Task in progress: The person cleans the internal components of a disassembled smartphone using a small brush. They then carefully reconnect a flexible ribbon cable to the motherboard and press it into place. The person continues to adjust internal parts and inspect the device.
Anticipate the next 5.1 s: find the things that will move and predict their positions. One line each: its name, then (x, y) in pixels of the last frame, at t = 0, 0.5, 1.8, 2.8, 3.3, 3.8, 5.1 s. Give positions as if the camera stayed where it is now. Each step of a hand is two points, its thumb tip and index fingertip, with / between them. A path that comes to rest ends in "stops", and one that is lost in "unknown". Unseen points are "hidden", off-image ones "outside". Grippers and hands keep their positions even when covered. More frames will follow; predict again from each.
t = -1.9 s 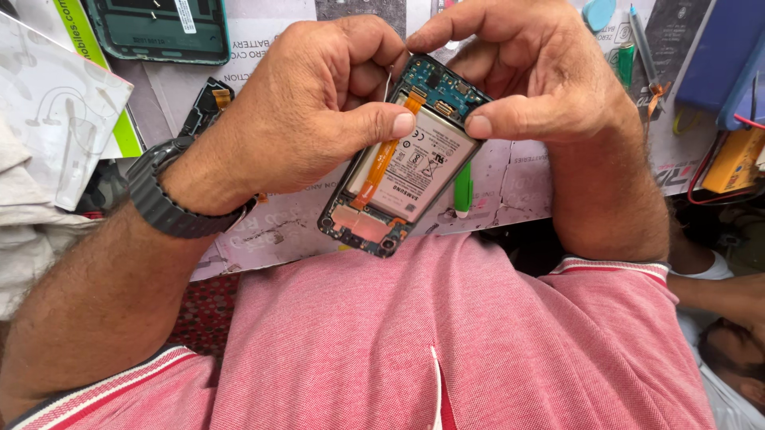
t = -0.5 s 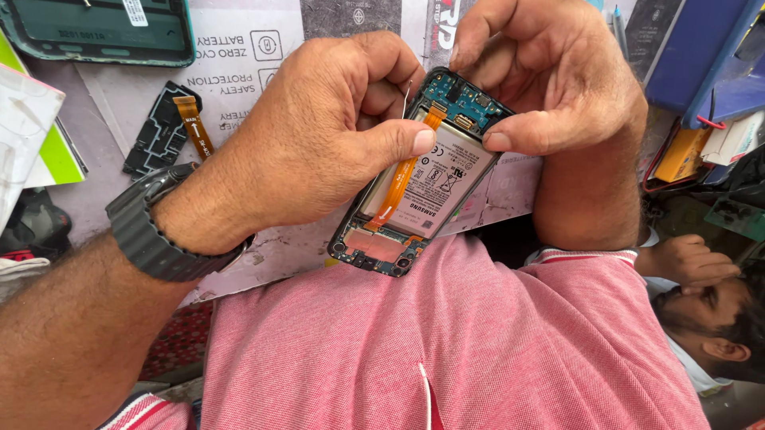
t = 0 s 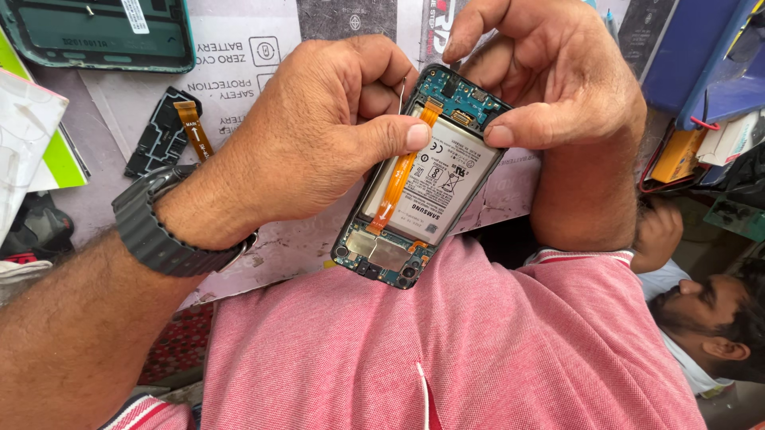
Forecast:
opened Samsung smartphone: (422, 176) (420, 182) (417, 173) (410, 171) (408, 167) stops
left hand: (424, 130)/(428, 105) (429, 128)/(429, 109) (420, 132)/(421, 106) (424, 133)/(422, 107) (422, 130)/(420, 106) (420, 128)/(414, 107) (422, 133)/(407, 112)
right hand: (496, 137)/(453, 46) (501, 139)/(457, 48) (492, 141)/(455, 56) (478, 144)/(453, 78) (474, 142)/(450, 56) (474, 145)/(447, 60) (461, 146)/(446, 74)

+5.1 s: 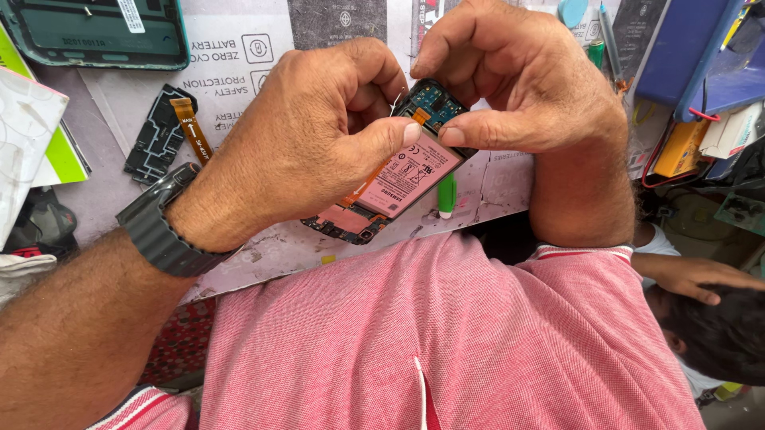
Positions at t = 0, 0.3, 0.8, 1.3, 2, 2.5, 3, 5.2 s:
opened Samsung smartphone: (394, 165) (393, 166) (394, 165) (439, 164) outside outside outside outside
left hand: (413, 129)/(398, 109) (412, 129)/(396, 109) (414, 128)/(398, 109) (439, 126)/(430, 107) outside outside outside outside
right hand: (452, 142)/(436, 72) (451, 143)/(435, 73) (451, 143)/(429, 67) (460, 153)/(470, 84) outside outside outside unknown

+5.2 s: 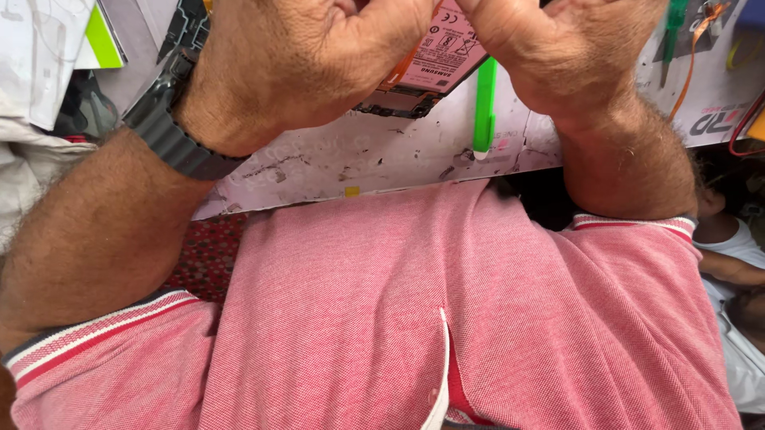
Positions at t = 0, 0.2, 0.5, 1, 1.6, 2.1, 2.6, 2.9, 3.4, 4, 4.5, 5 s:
opened Samsung smartphone: (436, 48) (438, 40) (444, 37) (445, 40) (443, 41) (444, 41) (440, 40) (443, 26) (435, 32) (443, 36) stops
left hand: outside/(377, 34) outside/(381, 19) outside outside outside outside outside outside outside outside outside outside

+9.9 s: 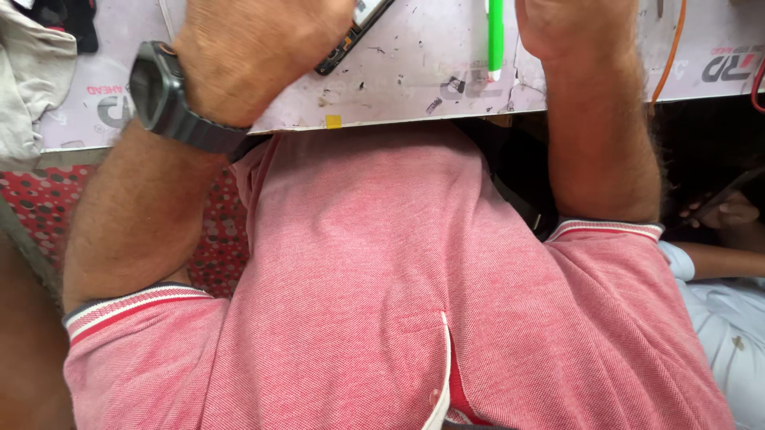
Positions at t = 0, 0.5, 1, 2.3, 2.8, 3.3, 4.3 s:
opened Samsung smartphone: hidden outside (364, 4) (385, 40) outside outside outside
orange flex ribbon cable: hidden hidden (449, 15) hidden (506, 15) outside (443, 19)

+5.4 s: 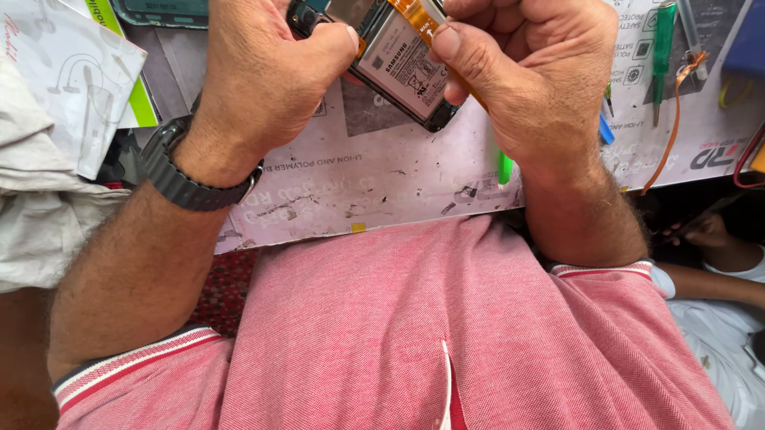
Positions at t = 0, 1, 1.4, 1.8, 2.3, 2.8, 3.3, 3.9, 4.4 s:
opened Samsung smartphone: (394, 57) (383, 68) (384, 67) (381, 75) (376, 79) (375, 82) (373, 86) (370, 85) (377, 69)
orange flex ribbon cable: (447, 60) (417, 70) (409, 64) (399, 75) (396, 81) (396, 85) (391, 86) (385, 85) (415, 90)
left hand: (343, 30)/(355, 23) (339, 39)/(328, 60) (342, 35)/(325, 61) (344, 23)/(329, 42) (342, 33)/(331, 61) (352, 40)/(336, 51) (353, 51)/(324, 65) (350, 49)/(335, 59) (350, 38)/(331, 59)
right hand: (440, 31)/(450, 8) (411, 51)/(415, 31) (405, 52)/(410, 32) (398, 63)/(404, 36) (391, 66)/(406, 49) (389, 70)/(408, 52) (384, 91)/(389, 61) (387, 89)/(384, 68) (395, 108)/(401, 66)

